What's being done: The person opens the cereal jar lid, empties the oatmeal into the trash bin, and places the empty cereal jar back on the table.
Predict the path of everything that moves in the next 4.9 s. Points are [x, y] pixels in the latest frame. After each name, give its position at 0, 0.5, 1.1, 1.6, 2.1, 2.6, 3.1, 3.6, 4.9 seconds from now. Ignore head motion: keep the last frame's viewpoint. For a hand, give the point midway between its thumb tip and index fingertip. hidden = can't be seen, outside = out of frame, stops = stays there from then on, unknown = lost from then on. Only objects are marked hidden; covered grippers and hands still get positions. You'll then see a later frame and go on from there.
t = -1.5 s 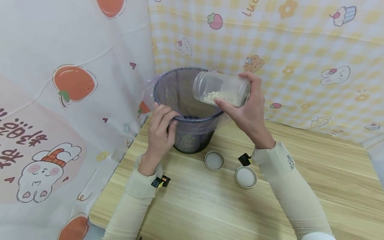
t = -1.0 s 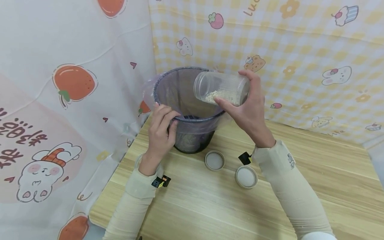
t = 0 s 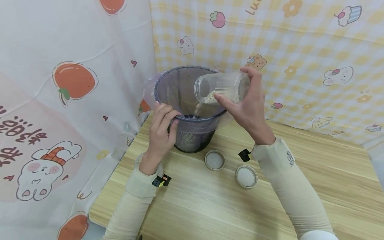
clear plastic cereal jar: [222, 88] [223, 89] [221, 89] [221, 89] [222, 88] [219, 87] [203, 91] stops
right hand: [227, 82] [228, 82] [227, 82] [227, 81] [228, 82] [221, 79] [191, 84] [189, 86] [192, 83]

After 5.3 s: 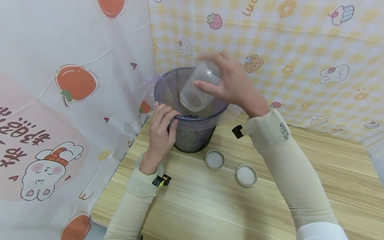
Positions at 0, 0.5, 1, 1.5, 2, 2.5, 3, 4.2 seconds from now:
clear plastic cereal jar: [201, 86] [202, 77] [202, 85] [202, 92] [203, 91] [208, 94] [209, 86] [225, 94]
right hand: [196, 70] [204, 58] unknown

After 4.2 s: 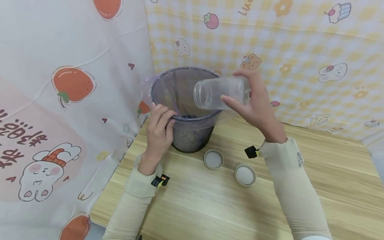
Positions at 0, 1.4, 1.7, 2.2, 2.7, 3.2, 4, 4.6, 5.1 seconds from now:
clear plastic cereal jar: [221, 93] [240, 99] [258, 102] [270, 110] [267, 122] [263, 129] [257, 132] [255, 134] [256, 140]
right hand: [228, 86] [242, 104] [258, 106] [271, 111] [264, 125] [257, 132] [254, 138] [254, 140] [253, 144]

